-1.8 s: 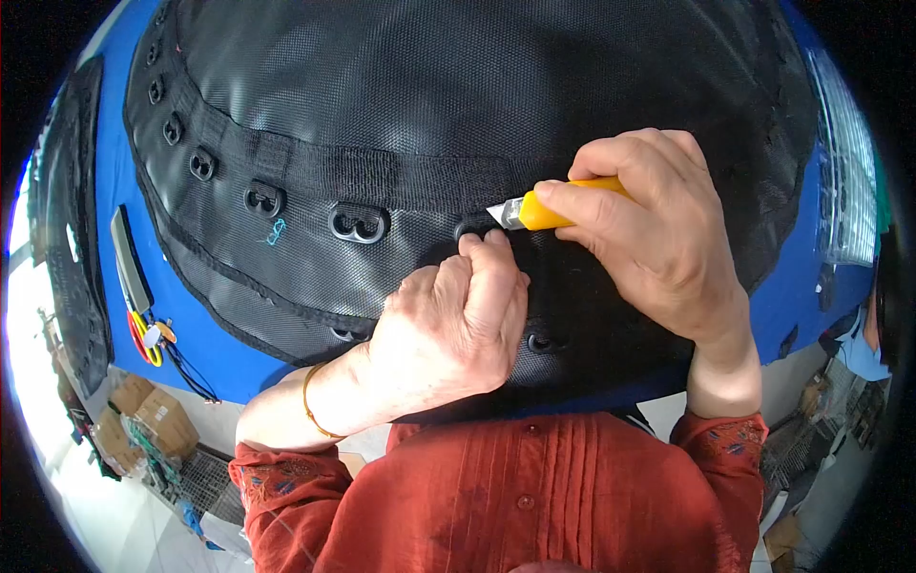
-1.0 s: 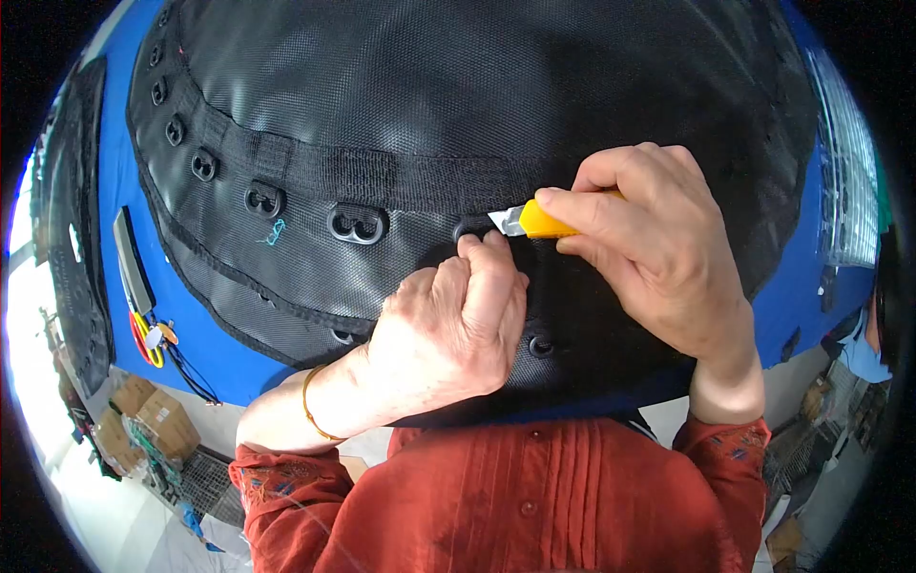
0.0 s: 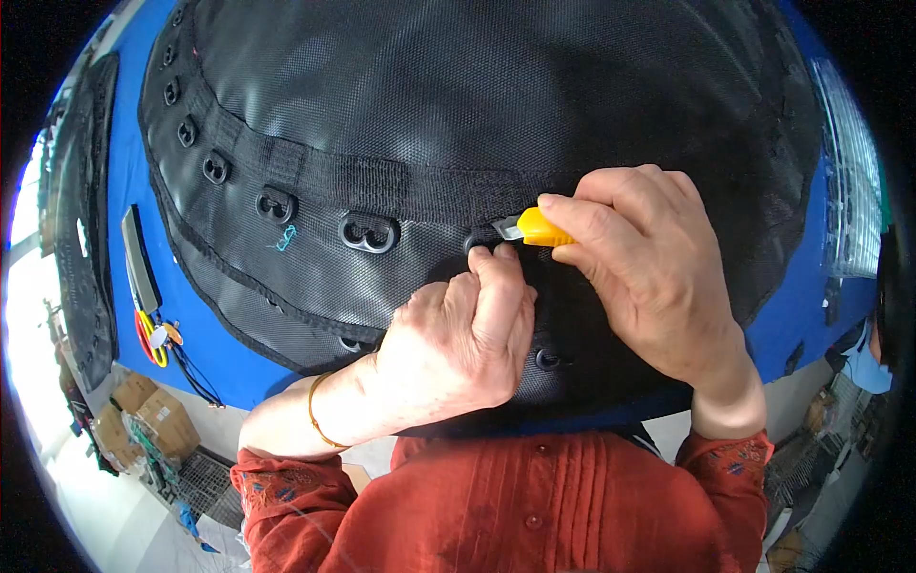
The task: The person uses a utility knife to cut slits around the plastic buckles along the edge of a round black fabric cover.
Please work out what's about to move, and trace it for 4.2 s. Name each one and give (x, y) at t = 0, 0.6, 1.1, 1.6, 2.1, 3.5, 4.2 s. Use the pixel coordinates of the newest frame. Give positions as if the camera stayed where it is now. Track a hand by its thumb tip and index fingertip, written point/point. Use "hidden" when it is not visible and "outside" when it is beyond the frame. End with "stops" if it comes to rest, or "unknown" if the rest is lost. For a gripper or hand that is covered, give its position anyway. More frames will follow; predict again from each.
right hand: (568, 252)/(552, 207) (564, 247)/(557, 205) (564, 251)/(554, 218) (561, 255)/(562, 237) (552, 259)/(556, 231) (569, 248)/(548, 202) (556, 246)/(542, 203)

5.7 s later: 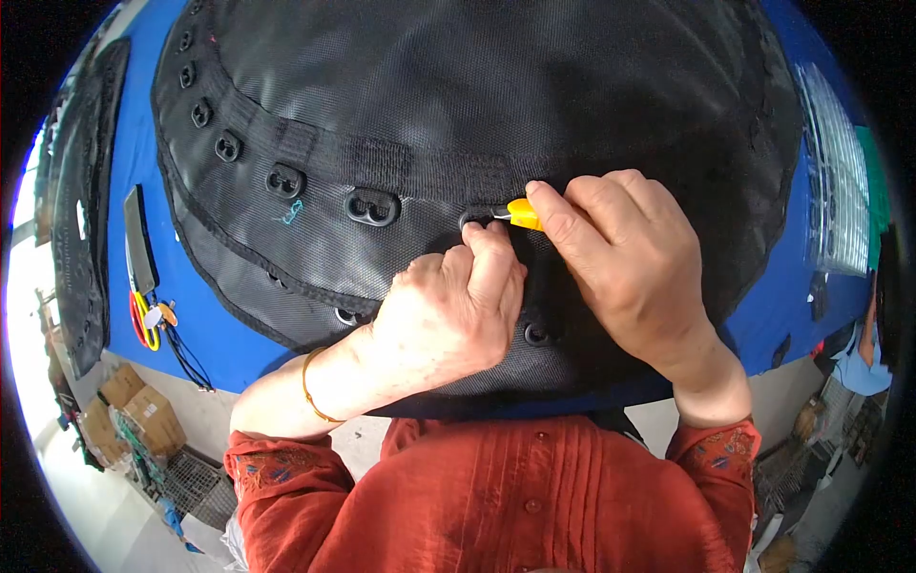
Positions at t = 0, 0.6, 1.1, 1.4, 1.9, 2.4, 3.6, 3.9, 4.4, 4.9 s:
yellow utility knife: (524, 213) (536, 218) (546, 215) (549, 215) (543, 214) (550, 212) (526, 220) (534, 217) (538, 219) (548, 222)
left hand: (497, 266)/(496, 225) (505, 272)/(503, 229) (503, 271)/(498, 241) (502, 270)/(497, 238) (500, 273)/(502, 229) (497, 267)/(494, 235) (499, 269)/(495, 242) stops
right hand: (557, 232)/(548, 197) (576, 233)/(557, 196) (576, 230)/(572, 200) (581, 228)/(569, 195) (578, 225)/(565, 192) (567, 226)/(567, 201) (567, 247)/(550, 198) (572, 240)/(554, 197) (573, 235)/(556, 194) (586, 240)/(568, 199)

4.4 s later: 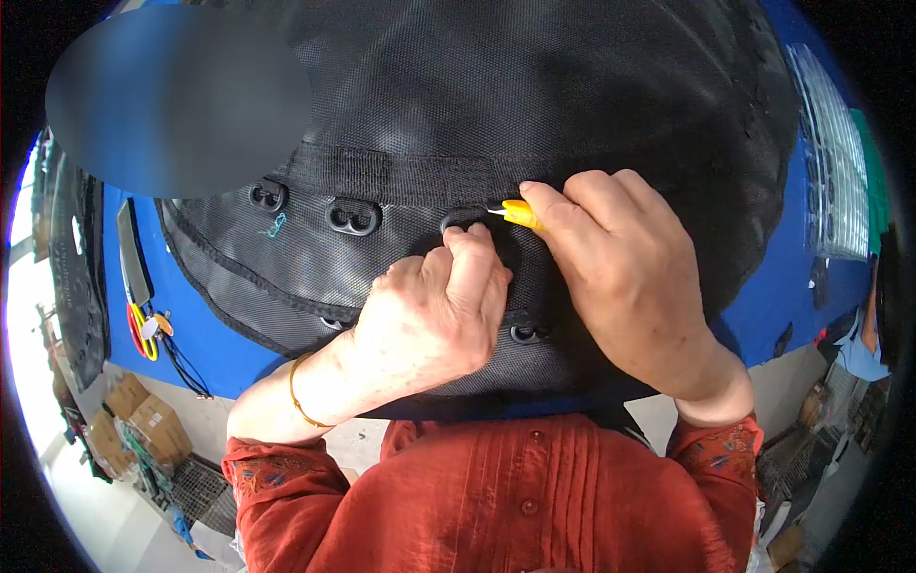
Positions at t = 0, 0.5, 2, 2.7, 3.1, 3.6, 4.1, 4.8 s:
yellow utility knife: (520, 213) (530, 217) (503, 218) (497, 213) (500, 215) (509, 218) (518, 218) (527, 214)
right hand: (558, 229)/(537, 187) (571, 233)/(550, 192) (532, 250)/(533, 205) (522, 246)/(522, 191) (521, 246)/(513, 196) (542, 236)/(512, 193) (545, 239)/(531, 197) (564, 228)/(529, 188)

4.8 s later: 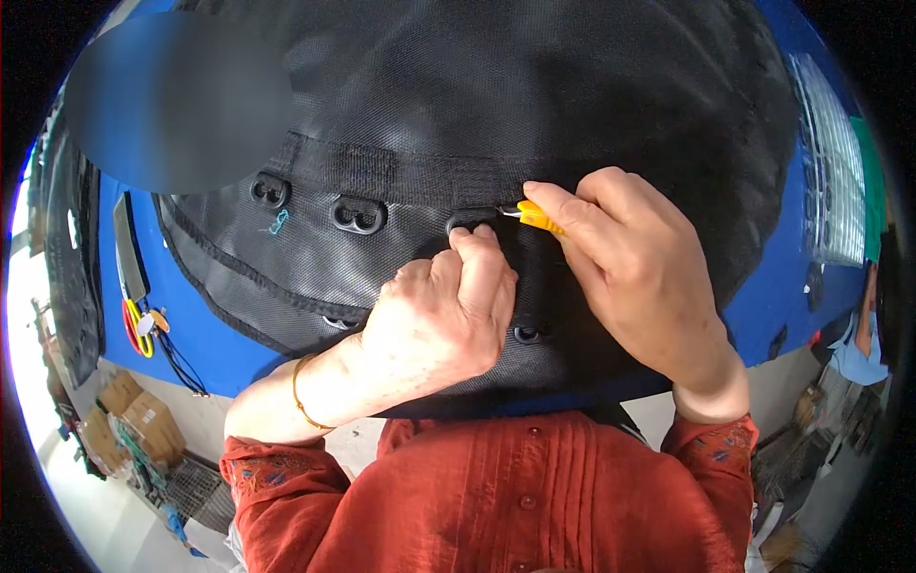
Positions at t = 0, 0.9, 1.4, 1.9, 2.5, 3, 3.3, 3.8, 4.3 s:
yellow utility knife: (535, 215) (510, 217) (500, 215) (510, 214) (498, 217) (492, 215) (496, 216) (509, 217) (524, 220)
left hand: (483, 263)/(478, 235) (480, 269)/(475, 249) (478, 274)/(474, 252) (481, 275)/(469, 251) (478, 276)/(471, 253) (479, 276)/(476, 252) (477, 270)/(472, 248) (481, 268)/(478, 249) (487, 270)/(482, 231)
right hand: (571, 229)/(539, 189) (560, 226)/(516, 189) (529, 228)/(510, 187) (531, 226)/(520, 184) (545, 221)/(510, 194) (528, 231)/(510, 194) (540, 235)/(510, 194) (552, 241)/(526, 198) (568, 245)/(547, 203)

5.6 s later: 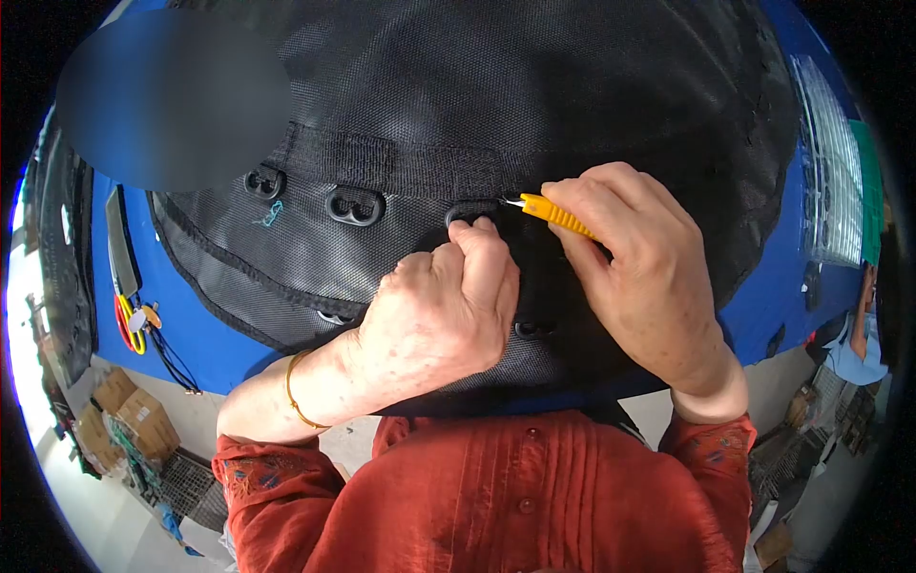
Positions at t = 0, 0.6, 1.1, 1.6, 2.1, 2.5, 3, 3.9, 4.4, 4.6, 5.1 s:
yellow utility knife: (548, 211) (507, 210) (498, 207) (494, 203) (505, 207) (519, 211) (535, 214) (571, 130) stops
left hand: (475, 248)/(474, 232) (478, 269)/(474, 246) (480, 267)/(476, 244) (477, 265)/(475, 243) (474, 262)/(475, 242) (473, 252)/(474, 232) (471, 249)/(477, 233) (487, 264)/(485, 226) (483, 265)/(482, 225) (486, 265)/(484, 222) (509, 286)/(487, 219)
right hand: (574, 222)/(559, 193) (552, 220)/(518, 185) (546, 223)/(511, 185) (540, 221)/(506, 180) (533, 229)/(527, 193) (567, 237)/(540, 192) (578, 235)/(557, 198) (591, 143)/(588, 114) (586, 142)/(581, 110) (580, 143)/(582, 114) (574, 159)/(580, 115)

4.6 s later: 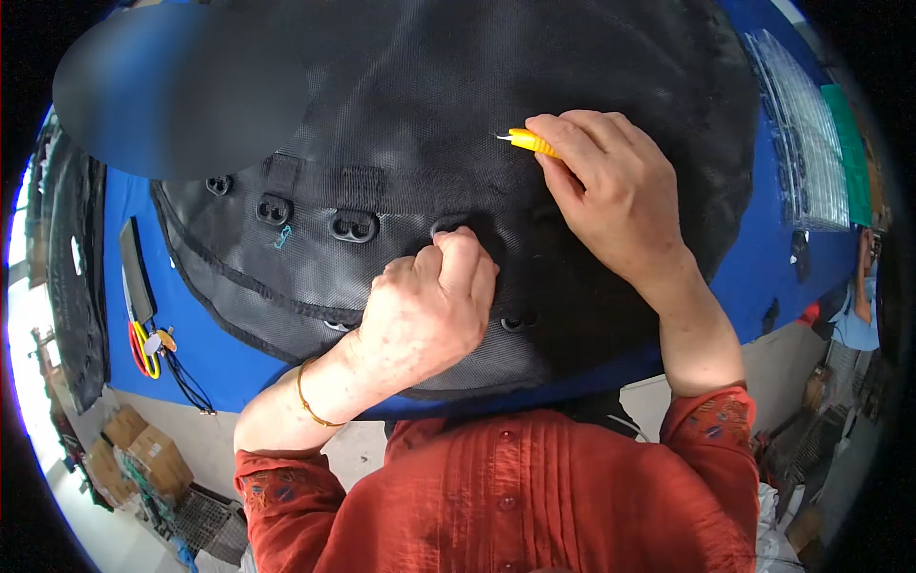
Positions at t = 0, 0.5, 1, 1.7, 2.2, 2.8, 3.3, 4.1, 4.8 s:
yellow utility knife: (530, 140) (529, 145) (498, 217) (484, 218) stops
left hand: (473, 270)/(465, 230) (495, 287)/(467, 227) stops
right hand: (542, 151)/(540, 125) (539, 165)/(537, 125) (533, 237)/(503, 193) (522, 232)/(486, 195) (517, 229)/(479, 193) (520, 231)/(478, 191) (520, 230)/(480, 193) (517, 231)/(472, 193) (525, 238)/(482, 194)

